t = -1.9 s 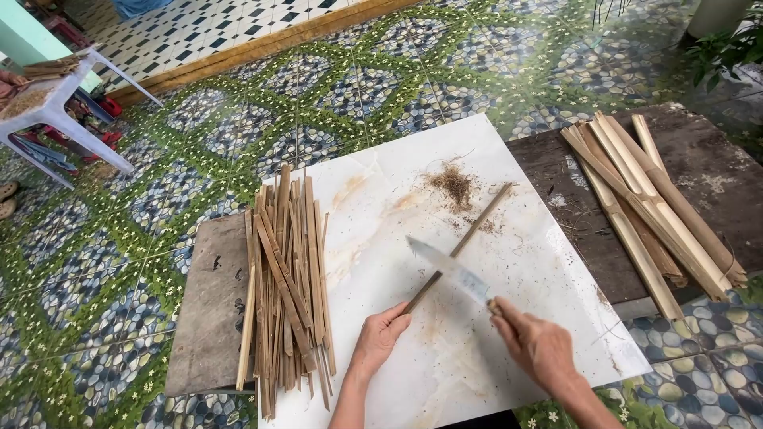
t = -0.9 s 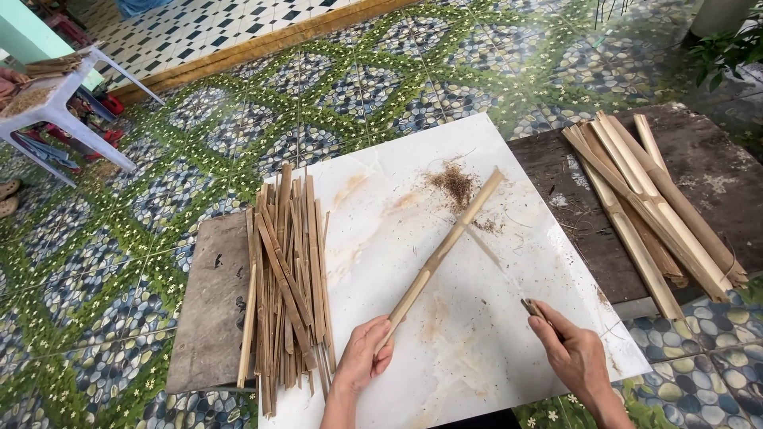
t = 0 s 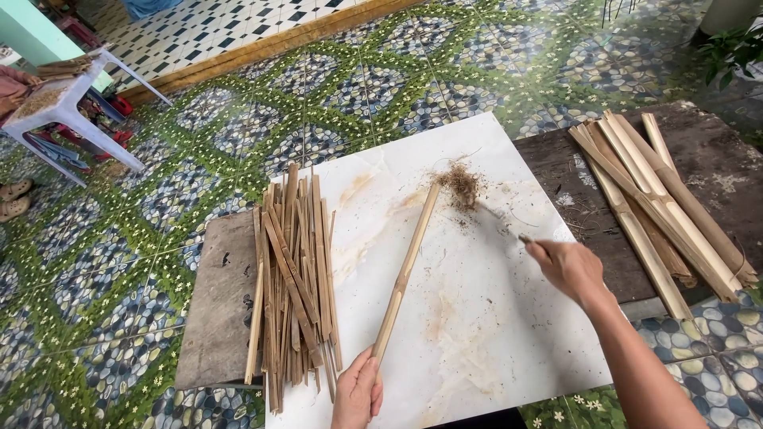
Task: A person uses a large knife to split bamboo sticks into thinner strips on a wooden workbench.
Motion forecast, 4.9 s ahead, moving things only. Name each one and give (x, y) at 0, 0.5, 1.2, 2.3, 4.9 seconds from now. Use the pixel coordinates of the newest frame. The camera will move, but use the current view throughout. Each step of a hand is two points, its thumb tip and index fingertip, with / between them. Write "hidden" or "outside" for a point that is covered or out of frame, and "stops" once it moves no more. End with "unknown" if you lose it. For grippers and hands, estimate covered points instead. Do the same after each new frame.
large knife: (501, 222) (560, 255) (468, 217) (464, 214) (472, 198)
bamboo strip: (403, 278) (404, 278) (386, 278) (383, 298) hidden
left hand: (373, 360)/(381, 341) (375, 364)/(382, 343) (362, 365)/(366, 344) (352, 374)/(363, 362) unknown
right hand: (532, 247)/(530, 250) (570, 302)/(572, 282) (486, 257)/(473, 255) (490, 256)/(490, 270) (485, 231)/(470, 229)

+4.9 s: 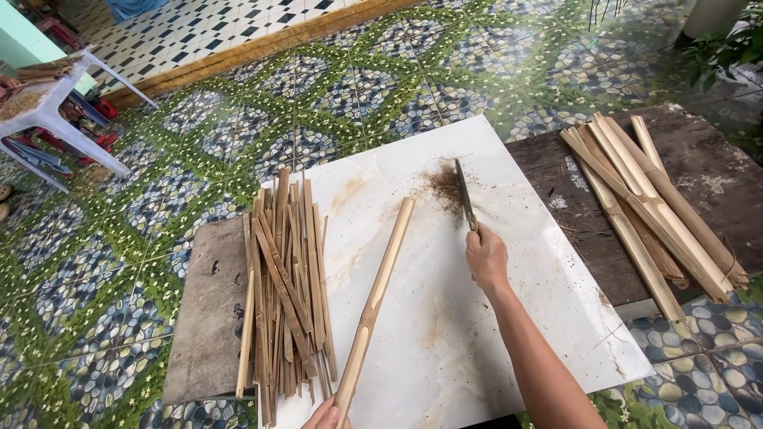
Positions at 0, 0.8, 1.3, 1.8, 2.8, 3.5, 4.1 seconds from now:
large knife: (466, 201) (468, 223) (453, 320) (453, 319) (444, 325) (444, 326) (476, 302)
bamboo strip: hidden hidden (455, 306) (454, 280) stops
right hand: (479, 234)/(465, 232) (498, 265)/(490, 258) (501, 381)/(495, 350) (495, 371)/(490, 342) (486, 382)/(484, 351) (486, 382)/(483, 353) (500, 369)/(501, 340)

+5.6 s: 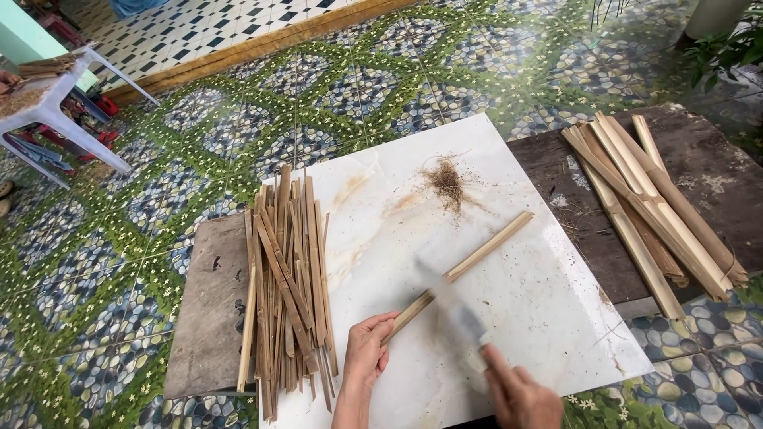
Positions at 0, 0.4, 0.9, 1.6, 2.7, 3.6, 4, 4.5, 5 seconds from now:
large knife: (460, 313) (451, 319) (442, 323) (450, 314) (448, 321) (473, 304) (462, 312) (435, 334) (477, 294)
left hand: (391, 323)/(400, 314) (391, 323)/(402, 315) (402, 327)/(402, 314) (408, 333)/(406, 318) (408, 331)/(412, 322) (406, 330)/(415, 320) (407, 329)/(415, 330) (408, 328)/(409, 330) (407, 329)/(414, 320)
right hand: (487, 377)/(490, 347) (481, 378)/(481, 350) (476, 378)/(476, 349) (478, 381)/(481, 348) (484, 382)/(484, 352) (498, 371)/(499, 342) (491, 373)/(490, 343) (474, 390)/(473, 357) (505, 359)/(504, 331)

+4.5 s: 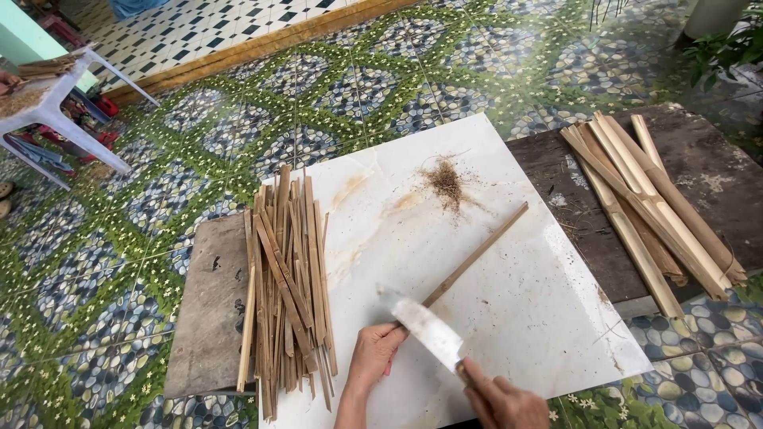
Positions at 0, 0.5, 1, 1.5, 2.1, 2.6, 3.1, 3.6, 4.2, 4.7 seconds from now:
large knife: (433, 334) (474, 294) (450, 314) (475, 289) (462, 307) (462, 303) (488, 281) (444, 326) (469, 303) (447, 325)
right hand: (471, 389)/(471, 356) (502, 357)/(501, 330) (491, 367)/(489, 338) (501, 353)/(497, 326) (493, 364)/(492, 333) (517, 347)/(496, 343) (529, 331)/(508, 334) (490, 378)/(486, 347) (498, 365)/(497, 336) (483, 380)/(482, 350)

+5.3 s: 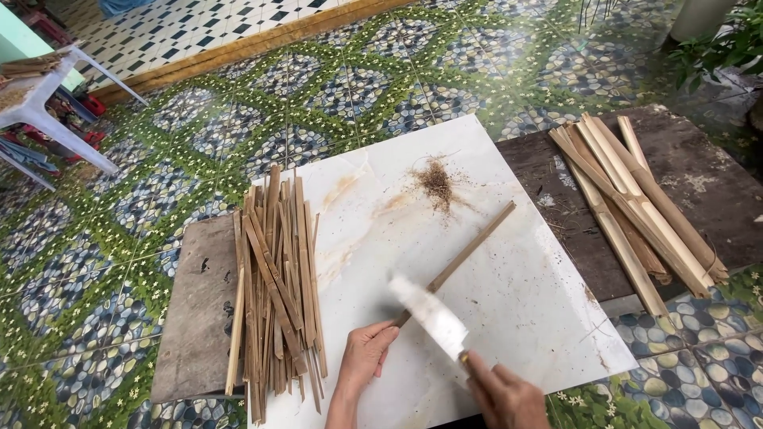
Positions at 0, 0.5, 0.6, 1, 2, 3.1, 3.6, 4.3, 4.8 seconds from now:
large knife: (436, 322) (462, 301) (469, 299) (454, 320) (456, 311) (437, 325) (417, 342) (442, 311) (419, 340)
bamboo strip: (446, 273) (445, 273) (446, 274) (447, 274) (446, 282) (435, 286) stops
left hand: (396, 330)/(405, 325) (396, 330)/(406, 333) (396, 329)/(406, 334) (399, 333)/(396, 318) (406, 344)/(399, 320) (386, 348)/(386, 338) stops
right hand: (477, 381)/(476, 349) (487, 368)/(488, 338) (494, 360)/(496, 331) (490, 373)/(488, 342) (491, 366)/(489, 340) (478, 379)/(475, 349) (463, 393)/(461, 362) (476, 374)/(475, 343) (467, 389)/(463, 359)

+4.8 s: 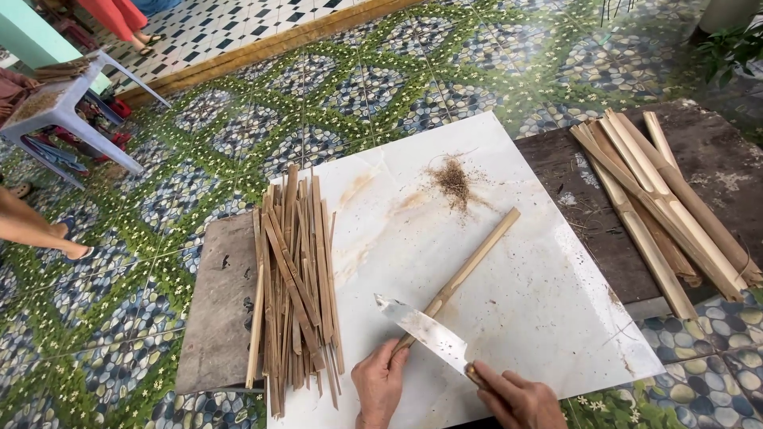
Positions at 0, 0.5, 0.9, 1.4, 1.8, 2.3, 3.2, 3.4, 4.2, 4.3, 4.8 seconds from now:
large knife: (435, 340) (463, 310) (458, 322) (480, 300) (477, 314) (446, 330) (479, 299) (436, 336) (451, 335) (477, 304) (461, 323)
right hand: (484, 390)/(480, 359) (499, 374)/(498, 344) (495, 381)/(494, 350) (509, 367)/(509, 338) (506, 373)/(507, 342) (493, 387)/(489, 356) (507, 365)/(508, 340) (487, 390)/(483, 360) (497, 388)/(491, 358) (509, 370)/(508, 344) (498, 380)/(496, 351)

